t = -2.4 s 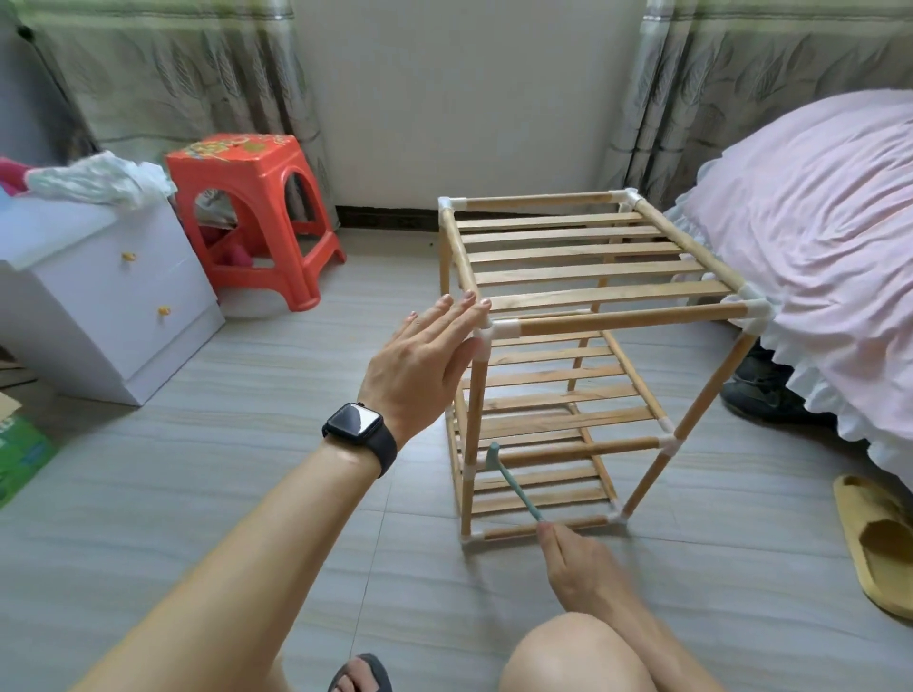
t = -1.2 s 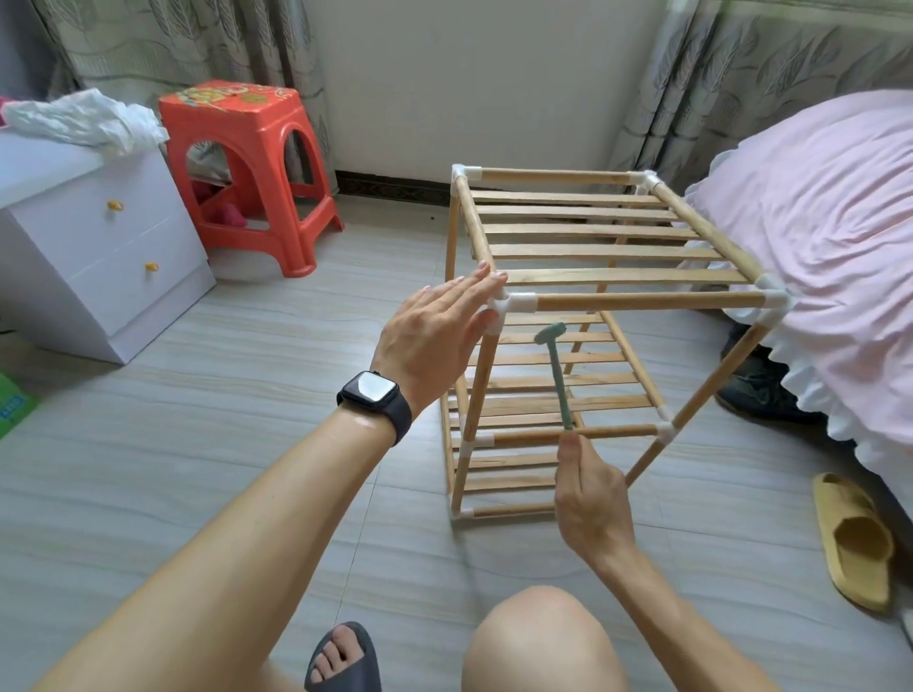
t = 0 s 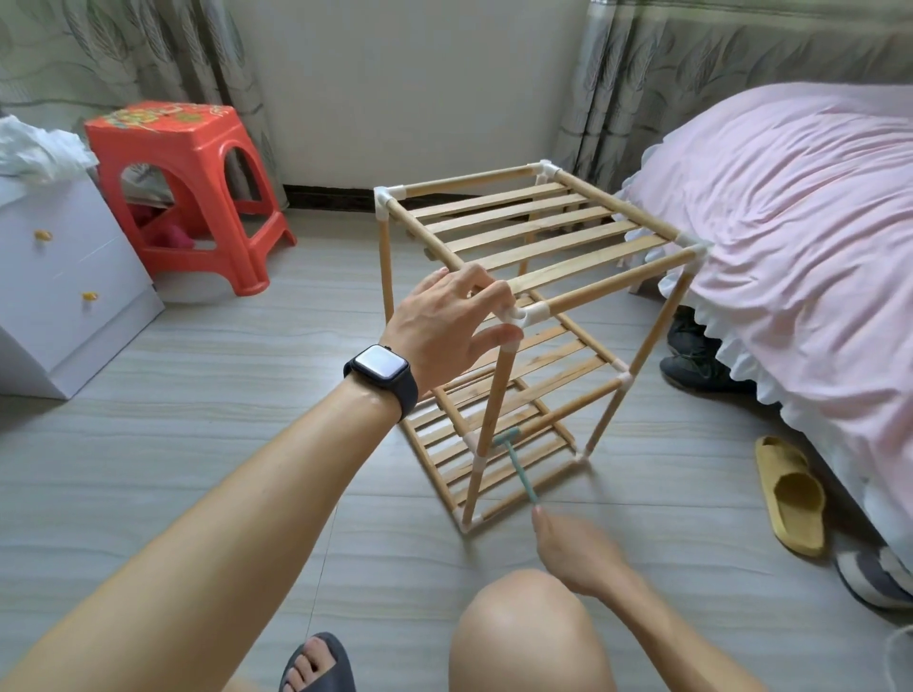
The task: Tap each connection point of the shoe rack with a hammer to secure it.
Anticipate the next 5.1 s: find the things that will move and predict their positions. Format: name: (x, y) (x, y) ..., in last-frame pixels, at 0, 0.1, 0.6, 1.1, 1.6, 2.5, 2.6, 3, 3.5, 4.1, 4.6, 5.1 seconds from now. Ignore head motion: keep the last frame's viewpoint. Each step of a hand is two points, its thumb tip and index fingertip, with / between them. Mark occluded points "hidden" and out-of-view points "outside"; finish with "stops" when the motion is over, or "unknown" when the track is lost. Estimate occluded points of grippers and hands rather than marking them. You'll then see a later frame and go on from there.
wooden slatted shoe rack: (516, 342) (519, 342) (486, 317) (486, 325) (482, 337) (465, 331) (463, 328) (462, 326) (465, 329) (465, 325) (477, 333) (496, 339)
small green hammer: (519, 465) (538, 451) (605, 459) (602, 458) (596, 458) (571, 431) (584, 388) (565, 454) (563, 445) (564, 416) (532, 451) (463, 416)
left hand: (514, 327)/(501, 308) (519, 326)/(503, 305) (607, 310)/(576, 280) (490, 285)/(496, 264) (507, 288)/(509, 276) (511, 318)/(505, 257) (510, 318)/(506, 259) (506, 320)/(505, 264) (509, 323)/(503, 269) (506, 323)/(501, 267) (374, 274)/(376, 236) (429, 304)/(430, 294)
right hand: (542, 486)/(539, 531) (563, 483)/(558, 531) (622, 511)/(604, 548) (624, 510)/(615, 550) (617, 509)/(608, 549) (594, 459)/(585, 492) (605, 436)/(593, 470) (576, 479)/(572, 510) (580, 475)/(574, 512) (591, 460)/(578, 500) (558, 490)/(556, 532) (497, 455)/(495, 500)

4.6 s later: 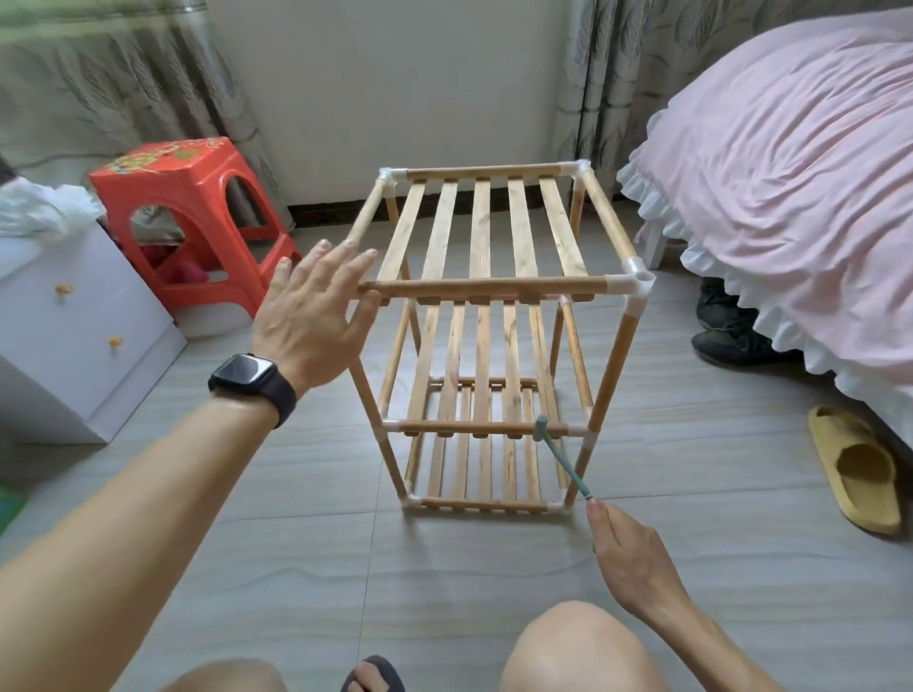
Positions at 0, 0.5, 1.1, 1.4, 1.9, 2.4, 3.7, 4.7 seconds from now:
wooden slatted shoe rack: (489, 340) (510, 345) (489, 349) (500, 345) (504, 354) (492, 349) (467, 400) (469, 423)
small green hammer: (562, 458) (485, 430) (547, 476) (611, 517) (641, 459) (630, 402) (587, 335) (636, 283)
left hand: (372, 294)/(371, 253) (433, 319)/(434, 307) (362, 336)/(313, 296) (384, 430)/(360, 409) (413, 461)/(416, 464) (391, 418)/(398, 441) (362, 407)/(364, 390) (300, 353)/(310, 363)
right hand: (595, 497)/(598, 543) (525, 468)/(528, 516) (583, 516)/(586, 564) (638, 559)/(632, 602) (649, 488)/(622, 499) (636, 422)/(616, 440) (606, 363)/(588, 385) (653, 338)/(615, 363)

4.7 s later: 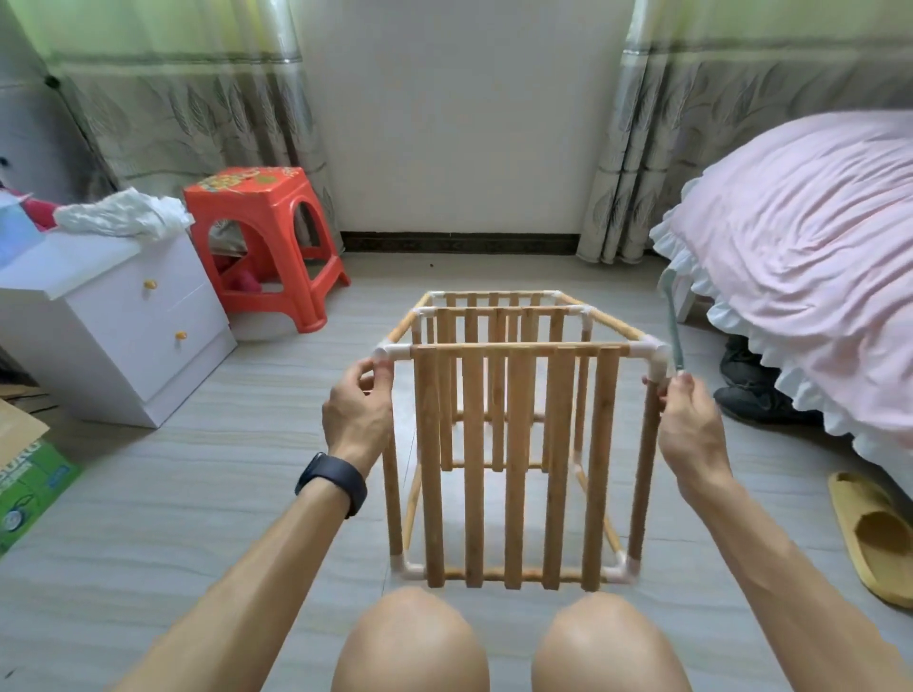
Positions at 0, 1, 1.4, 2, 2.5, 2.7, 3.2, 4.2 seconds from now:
wooden slatted shoe rack: (511, 428) (518, 362) (521, 376) (526, 382) (521, 385) stops
small green hammer: (672, 320) (594, 239) (629, 238) (714, 351) (719, 329) outside (789, 262) (710, 349)
left hand: (383, 347)/(383, 358) (458, 289)/(462, 254) (447, 299)/(458, 267) (606, 325)/(604, 292) stops
right hand: (684, 367)/(647, 387) (634, 255)/(617, 284) (669, 262)/(642, 296) (772, 396)/(790, 456) (784, 349)/(801, 420) (881, 303)/(830, 378) (842, 332)/(817, 410) (744, 389)/(763, 437)

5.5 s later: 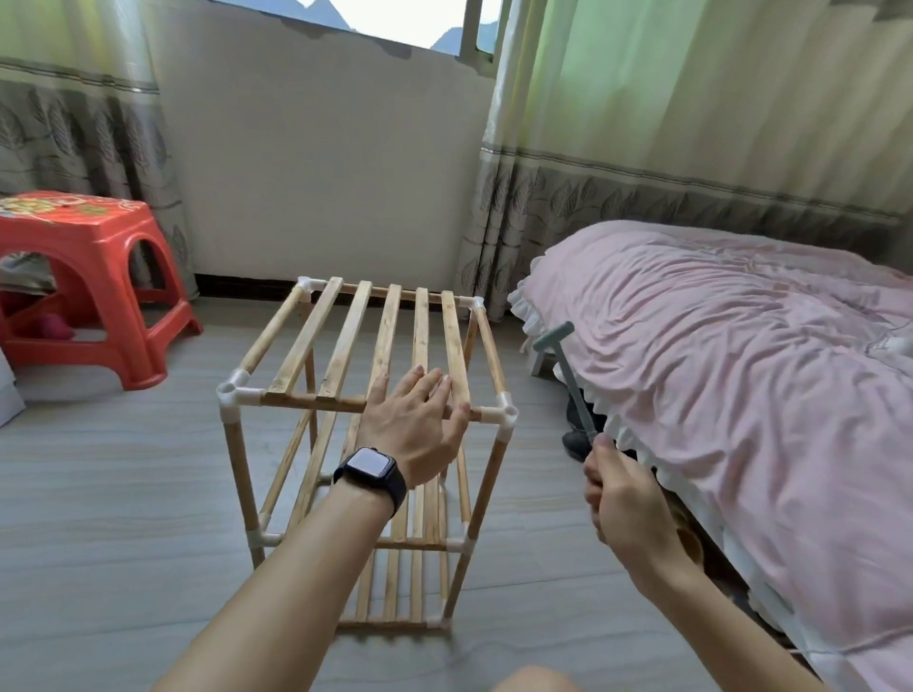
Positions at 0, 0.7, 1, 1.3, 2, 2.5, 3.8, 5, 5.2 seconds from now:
wooden slatted shoe rack: (382, 457) (357, 457) (314, 451) (316, 443) (320, 438) (322, 435) (340, 430) (328, 432) (328, 433)
small green hammer: (572, 380) (554, 368) (492, 371) (465, 351) (540, 212) (467, 350) (476, 387) (551, 366) (513, 310)
left hand: (464, 400)/(451, 372) (353, 412)/(361, 414) (245, 387)/(242, 378) (369, 355)/(349, 318) (368, 369)/(352, 335) (371, 367)/(356, 332) (344, 389)/(360, 328) (396, 385)/(387, 349) (397, 385)/(388, 350)
right hand: (598, 434)/(603, 495) (580, 410)/(562, 428) (529, 402)/(522, 444) (502, 379)/(499, 416) (557, 284)/(540, 315) (497, 362)/(501, 405) (523, 412)/(528, 458) (548, 373)/(544, 421) (528, 358)/(521, 401)

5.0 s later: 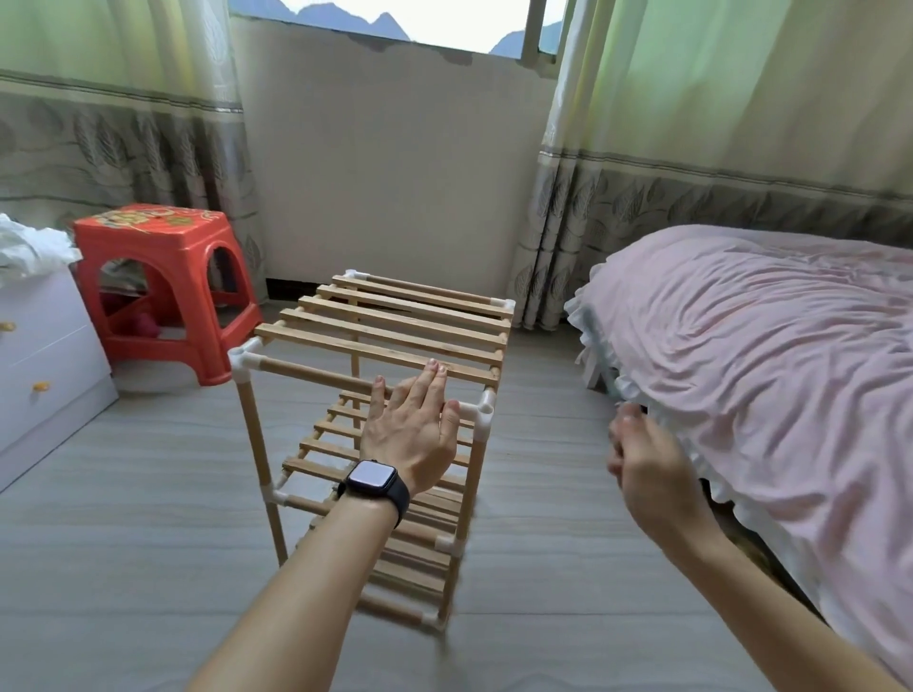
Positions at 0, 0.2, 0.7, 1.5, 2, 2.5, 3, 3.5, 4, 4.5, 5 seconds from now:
wooden slatted shoe rack: (382, 445) (382, 446) (382, 445) (380, 443) (387, 448) (330, 476) (326, 467) (317, 470) (314, 467) (315, 463) (405, 451)
small green hammer: (623, 390) (581, 327) (534, 400) (654, 335) (593, 398) (530, 386) (479, 412) (503, 300) (469, 418) (545, 361) (547, 419)
left hand: (452, 401)/(443, 361) (453, 401)/(443, 363) (453, 401)/(442, 362) (456, 401)/(442, 364) (492, 419)/(454, 359) (252, 382)/(241, 383) (403, 383)/(396, 351) (401, 385)/(395, 353) (400, 387)/(394, 353) (432, 376)/(378, 364) (455, 406)/(453, 370)
right hand: (620, 397)/(614, 450) (598, 380)/(589, 427) (571, 430)/(588, 461) (599, 409)/(597, 432) (617, 439)/(612, 480) (562, 427)/(561, 461) (520, 446)/(528, 475) (552, 348)/(552, 386) (509, 426)/(516, 455) (558, 420)/(562, 452) (578, 466)/(578, 504)

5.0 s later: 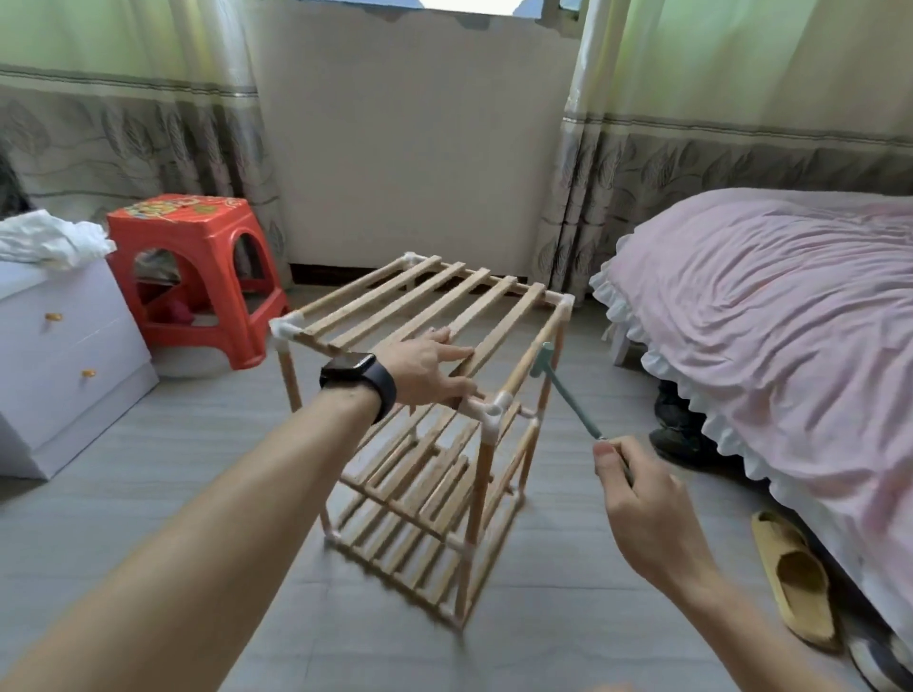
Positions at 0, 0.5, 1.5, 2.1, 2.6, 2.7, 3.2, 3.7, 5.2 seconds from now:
wooden slatted shoe rack: (425, 428) (442, 417) (431, 418) (433, 417) (386, 440) (377, 441) stops
small green hammer: (568, 395) (525, 383) (564, 298) (557, 371) (538, 386) (534, 388) (518, 405) (513, 418) (543, 397)
left hand: (474, 383)/(472, 347) (437, 377)/(430, 338) (433, 375)/(427, 338) (473, 387)/(430, 342) (295, 397)/(282, 323) (358, 400)/(344, 328) (429, 372)/(426, 334) (428, 375)/(424, 337) (437, 374)/(430, 333)
right hand: (600, 442)/(601, 481) (567, 422)/(566, 465) (548, 378)/(546, 411) (582, 414)/(579, 457) (569, 428)/(574, 473) (565, 435)/(573, 479) (562, 447)/(574, 483) (558, 440)/(572, 484) (579, 442)/(596, 476)

